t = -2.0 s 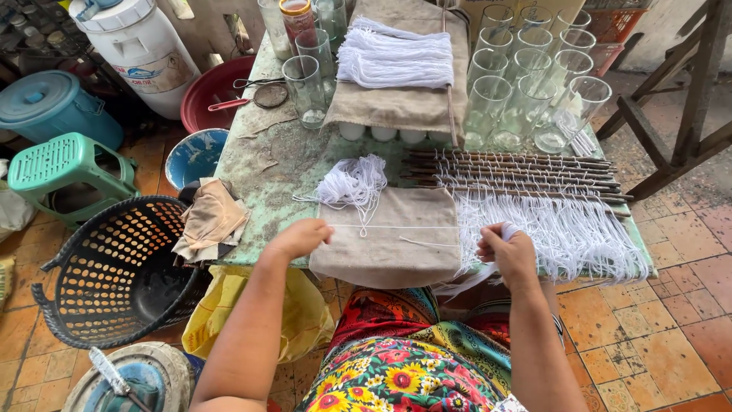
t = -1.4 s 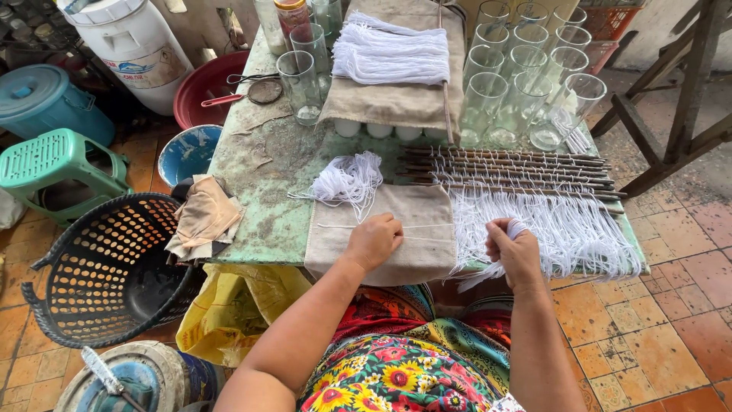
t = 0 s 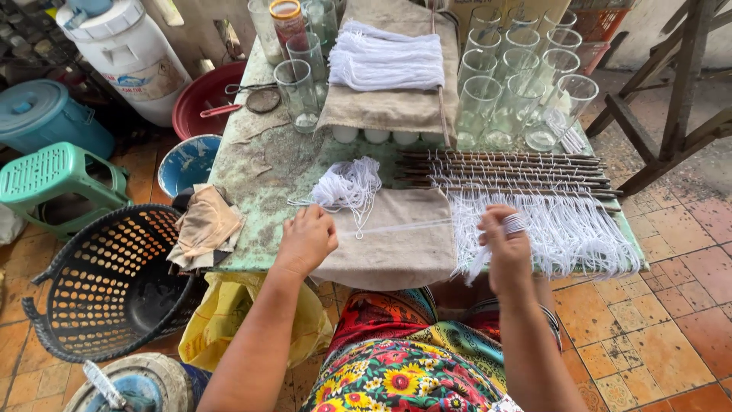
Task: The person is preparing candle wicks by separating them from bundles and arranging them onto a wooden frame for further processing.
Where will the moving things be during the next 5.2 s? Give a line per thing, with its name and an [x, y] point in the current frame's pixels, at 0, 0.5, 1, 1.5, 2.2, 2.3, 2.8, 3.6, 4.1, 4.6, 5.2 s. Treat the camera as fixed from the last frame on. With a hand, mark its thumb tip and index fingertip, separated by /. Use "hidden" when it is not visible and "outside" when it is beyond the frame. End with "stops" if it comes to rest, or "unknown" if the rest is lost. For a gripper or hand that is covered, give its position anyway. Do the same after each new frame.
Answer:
looped bunch of white wicks: [503, 235] [460, 242] [420, 270] [453, 241] [440, 254] [436, 257] [469, 254] [473, 242] [426, 250] [495, 237] [519, 234]
single white wick string: [400, 227] [414, 234] [407, 234] [427, 233] [437, 235] [439, 236] hidden hidden hidden hidden hidden
single white wick string: hidden hidden hidden hidden hidden hidden hidden [363, 217] [386, 218] [393, 256] [413, 233]
left hand: [334, 236]/[327, 236] [427, 234]/[428, 229] [426, 238]/[424, 235] [423, 238]/[422, 236] [429, 235]/[429, 233] [431, 236]/[433, 234] [420, 258]/[422, 258] [363, 231]/[360, 230] [402, 242]/[407, 238] [331, 237]/[327, 241] [385, 227]/[381, 227]
right hand: [485, 221]/[484, 224] [429, 234]/[425, 232] [422, 240]/[417, 242] [431, 233]/[429, 235] [458, 226]/[449, 236] [462, 226]/[453, 237] [512, 224]/[510, 211] [452, 235]/[457, 204] [406, 256]/[402, 257] [476, 240]/[475, 242] [503, 226]/[500, 212]

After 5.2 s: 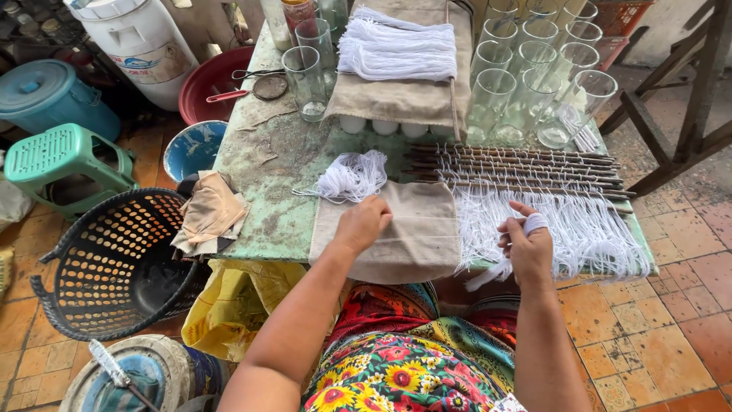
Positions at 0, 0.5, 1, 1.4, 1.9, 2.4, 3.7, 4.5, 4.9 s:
looped bunch of white wicks: [526, 231] [498, 228] [514, 228] [485, 236] [485, 247] [434, 270] [452, 251] [559, 226] [442, 248]
single white wick string: [419, 227] [397, 237] [400, 227] [407, 239] [432, 232] [418, 228] [447, 234] hidden hidden
single white wick string: hidden hidden hidden hidden hidden hidden hidden [367, 208] [398, 211]
left hand: [391, 220]/[386, 220] [341, 241]/[336, 241] [341, 237]/[335, 237] [366, 224]/[371, 220] [439, 234]/[438, 231] [440, 231]/[439, 226] [448, 232]/[448, 228] [362, 208]/[365, 203] [418, 251]/[418, 249]
right hand: [511, 222]/[508, 207] [481, 224]/[475, 211] [491, 226]/[493, 201] [445, 236]/[463, 203] [440, 236]/[462, 210] [434, 235]/[428, 230] [477, 224]/[466, 239] [541, 216]/[563, 180] [419, 260]/[409, 238]

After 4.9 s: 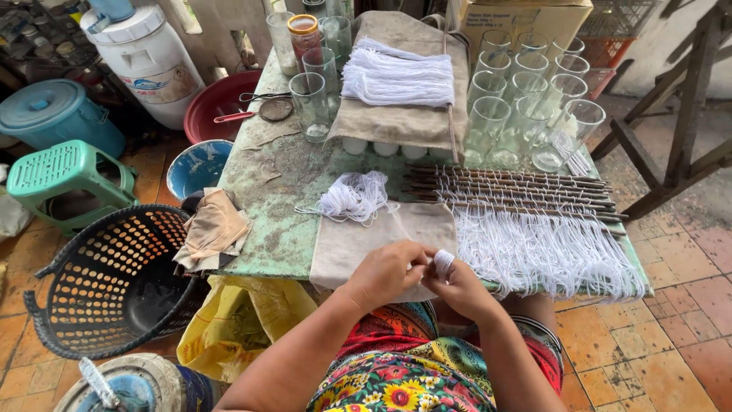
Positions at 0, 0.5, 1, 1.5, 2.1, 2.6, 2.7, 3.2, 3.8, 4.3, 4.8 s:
looped bunch of white wicks: [443, 263] [450, 260] [496, 253] [523, 249] [527, 252] [536, 257] [550, 259] [477, 264] [431, 297] [474, 259] [476, 265]
single white wick string: [399, 227] [384, 240] [395, 262] [422, 248] [415, 241] [418, 236] [413, 235] [339, 244] stops
left hand: [419, 265]/[418, 264] [429, 260]/[431, 258] [346, 243]/[343, 242] [393, 247]/[388, 246] [375, 234]/[368, 236] [376, 239]/[369, 239] [372, 238]/[365, 238] [447, 249]/[453, 239] [448, 269]/[445, 272] [436, 253]/[435, 252] [438, 249]/[437, 251]
right hand: [419, 275]/[410, 252] [429, 263]/[423, 264] [476, 260]/[475, 263] [510, 241]/[511, 219] [519, 239]/[520, 220] [529, 241]/[541, 213] [537, 235]/[555, 215] [432, 255]/[448, 230] [435, 265]/[423, 259] [449, 250]/[446, 250] [444, 253]/[443, 251]

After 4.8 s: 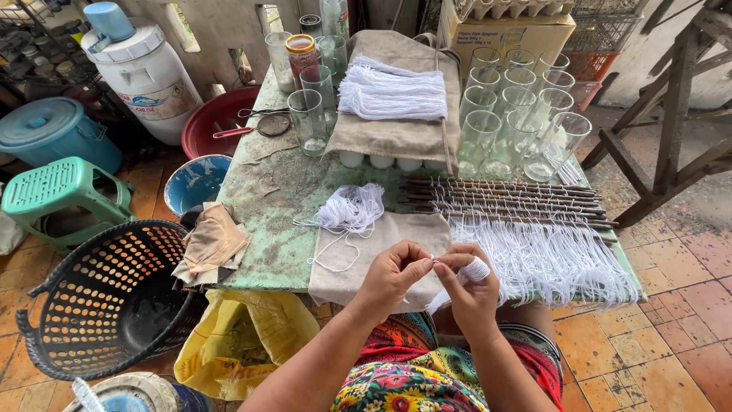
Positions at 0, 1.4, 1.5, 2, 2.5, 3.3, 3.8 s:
looped bunch of white wicks: [470, 274] [417, 276] [421, 271] [492, 260] [508, 263] [493, 290] [477, 261]
single white wick string: hidden [359, 247] [362, 245] [411, 255] [408, 261] [405, 260] [415, 277]
left hand: [433, 259]/[432, 260] [383, 275]/[383, 275] [395, 272]/[394, 271] [371, 258]/[365, 267] [358, 259]/[359, 255] [367, 268]/[361, 268] [403, 251]/[411, 250]
right hand: [439, 262]/[438, 260] [392, 295]/[397, 246] [395, 286]/[395, 260] [473, 255]/[468, 260] [495, 251]/[490, 256] [515, 250]/[514, 249] [444, 261]/[447, 259]

